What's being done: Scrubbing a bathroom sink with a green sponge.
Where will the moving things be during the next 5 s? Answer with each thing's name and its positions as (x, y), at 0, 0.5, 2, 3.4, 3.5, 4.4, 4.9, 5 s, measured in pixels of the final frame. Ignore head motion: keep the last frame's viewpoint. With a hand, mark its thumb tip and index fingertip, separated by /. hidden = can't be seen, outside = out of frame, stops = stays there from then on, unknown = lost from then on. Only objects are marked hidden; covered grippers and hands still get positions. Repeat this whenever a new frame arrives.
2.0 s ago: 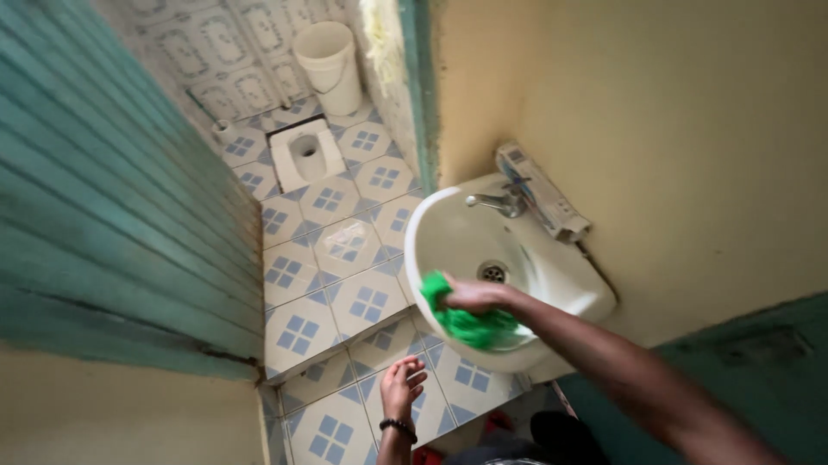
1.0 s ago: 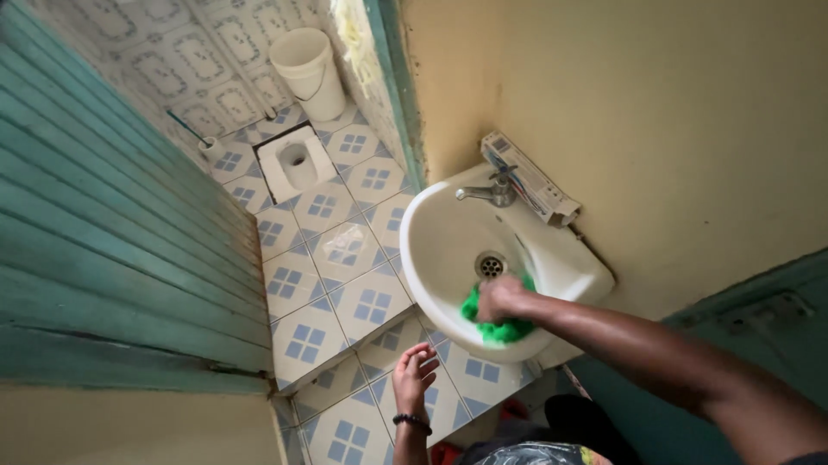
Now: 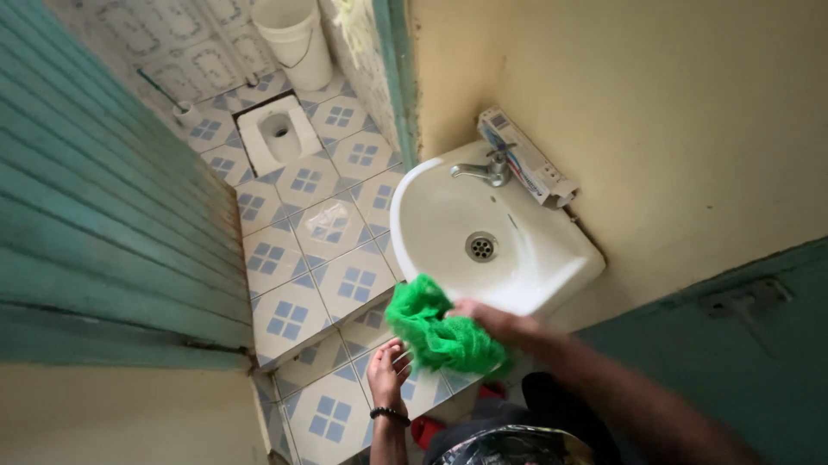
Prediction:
green mesh sponge: (440, 331) (529, 282) (400, 221) (402, 233) (415, 265) (380, 239) (427, 296) (410, 282)
left hand: (393, 348)/(396, 341) (413, 342)/(424, 338) (398, 240)/(374, 216) (393, 258)/(376, 230) (412, 284)/(392, 262) (398, 251)/(391, 221) (441, 308)/(425, 276) (429, 296)/(413, 266)
right hand: (442, 318)/(439, 329) (517, 299)/(525, 269) (540, 330)/(521, 317) (546, 325)/(528, 318) (521, 312)/(504, 305) (399, 246)/(385, 228) (436, 306)/(421, 285) (426, 296)/(413, 277)

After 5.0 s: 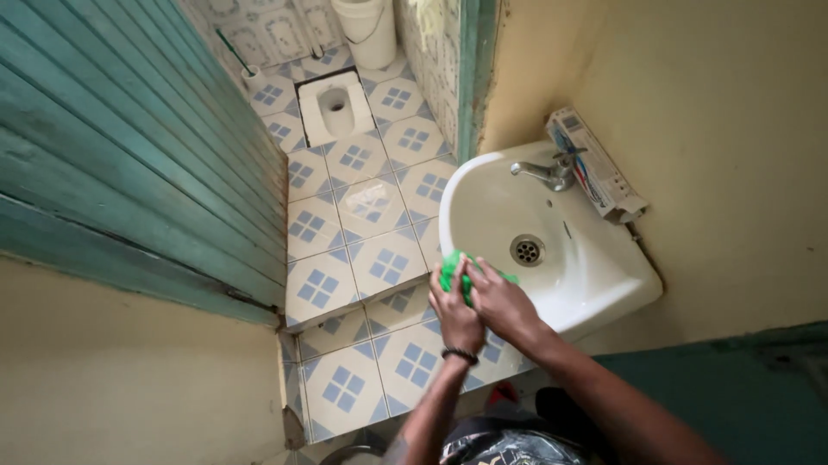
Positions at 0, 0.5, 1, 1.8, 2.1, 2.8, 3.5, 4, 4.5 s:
green mesh sponge: (458, 274) (448, 260) (442, 242) (445, 236) (456, 266) (450, 245) (449, 269) (465, 293) (446, 183)
left hand: (475, 291)/(464, 259) (462, 277)/(450, 246) (456, 260)/(453, 231) (460, 252)/(461, 226) (475, 283)/(471, 255) (468, 262)/(465, 236) (469, 279)/(456, 245) (449, 287)/(456, 267) (428, 297)/(432, 284)
right hand: (473, 290)/(461, 270) (463, 279)/(452, 249) (460, 260)/(452, 242) (462, 252)/(462, 246) (475, 281)/(470, 267) (470, 263)/(471, 263) (464, 277)/(465, 276) (457, 335)/(445, 279) (449, 202)/(467, 170)

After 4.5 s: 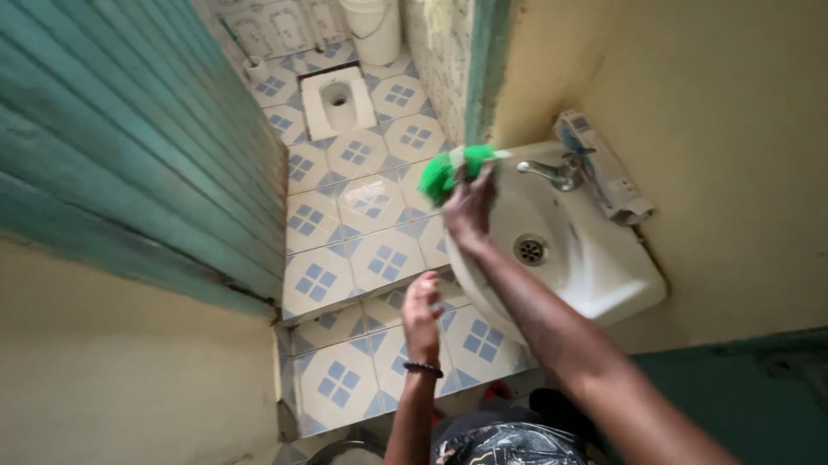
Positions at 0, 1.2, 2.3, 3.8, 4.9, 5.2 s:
green mesh sponge: (453, 172) (448, 235) (491, 323) (490, 267) (497, 273) (512, 284)
left hand: (429, 282)/(433, 270) (404, 287)/(407, 276) (417, 280)/(421, 270) (471, 291)/(460, 273) (494, 298)/(481, 263) (494, 291)/(484, 263)
right hand: (455, 191)/(474, 161) (447, 263)/(441, 212) (497, 347)/(485, 279) (505, 274)/(495, 231) (513, 275)/(502, 241) (527, 271)/(521, 249)

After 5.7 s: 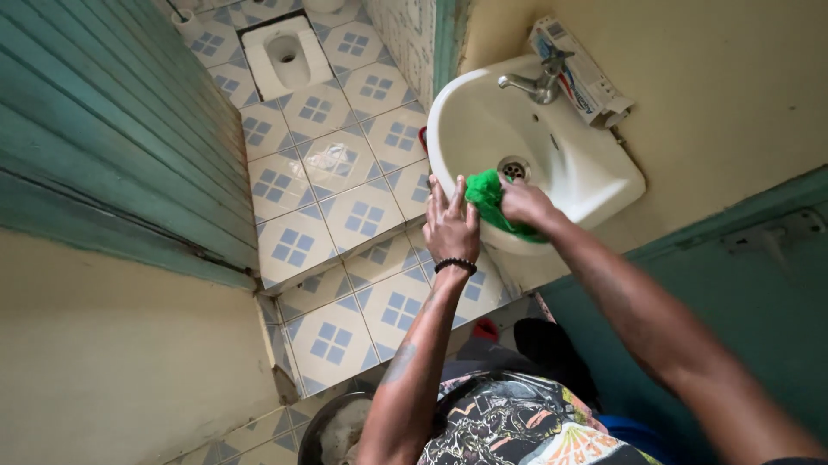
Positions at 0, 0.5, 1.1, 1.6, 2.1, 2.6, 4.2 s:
green mesh sponge: (490, 199) (586, 183) (550, 165) (453, 189) (443, 98) (449, 87) (518, 235)
left hand: (469, 204)/(461, 177) (465, 204)/(460, 181) (463, 205)/(458, 182) (424, 199)/(415, 178) (412, 216)/(391, 209) (395, 223)/(385, 216) (426, 200)/(420, 190)
right hand: (508, 202)/(498, 173) (598, 188)/(579, 143) (550, 189)/(547, 136) (446, 220)/(455, 178) (419, 137)/(446, 69) (433, 115)/(450, 70) (542, 226)/(560, 218)

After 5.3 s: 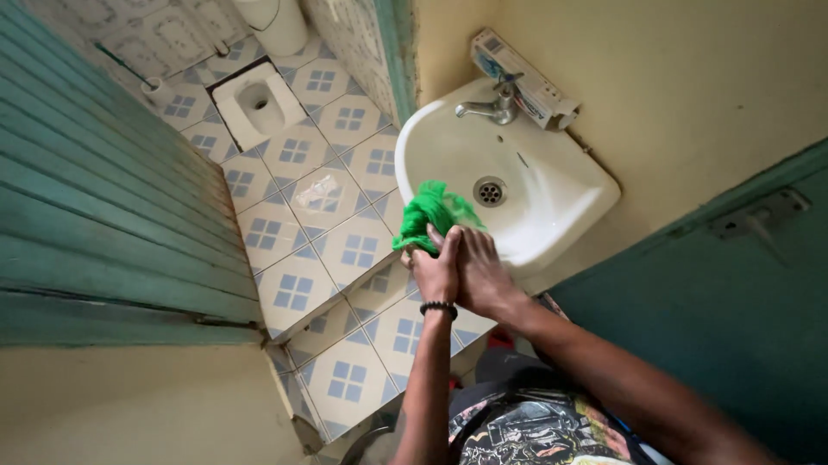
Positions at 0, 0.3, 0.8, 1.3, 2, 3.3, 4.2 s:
green mesh sponge: (433, 217) (433, 208) (442, 152) (470, 93) (429, 159) (562, 158) (513, 142)
left hand: (463, 228)/(413, 240) (446, 207)/(395, 198) (443, 161)/(408, 109) (482, 98)/(427, 97) (426, 176)/(414, 182) (558, 184)/(509, 160) (507, 155)/(488, 141)
right hand: (444, 276)/(445, 235) (502, 269)/(506, 238) (567, 213)/(565, 190) (573, 206)/(565, 188) (575, 210)/(568, 193) (650, 217)/(645, 197) (661, 216)/(650, 199)

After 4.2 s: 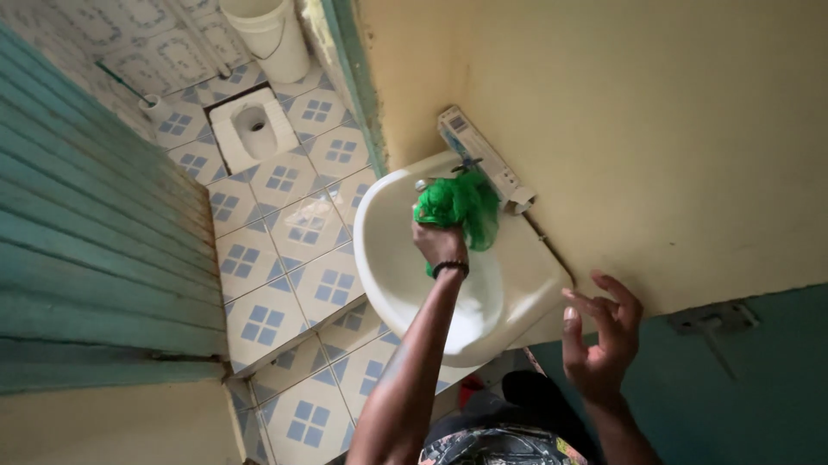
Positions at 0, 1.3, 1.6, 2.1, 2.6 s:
green mesh sponge: (458, 208) (425, 212) (467, 234) (488, 304) (409, 251)
left hand: (452, 220)/(434, 205) (430, 200)/(425, 211) (489, 231)/(468, 241) (472, 325)/(464, 286) (400, 286)/(392, 235)
right hand: (578, 310)/(568, 292) (573, 315)/(560, 299) (567, 311)/(554, 298) (547, 317)/(534, 302) (541, 321)/(528, 305)

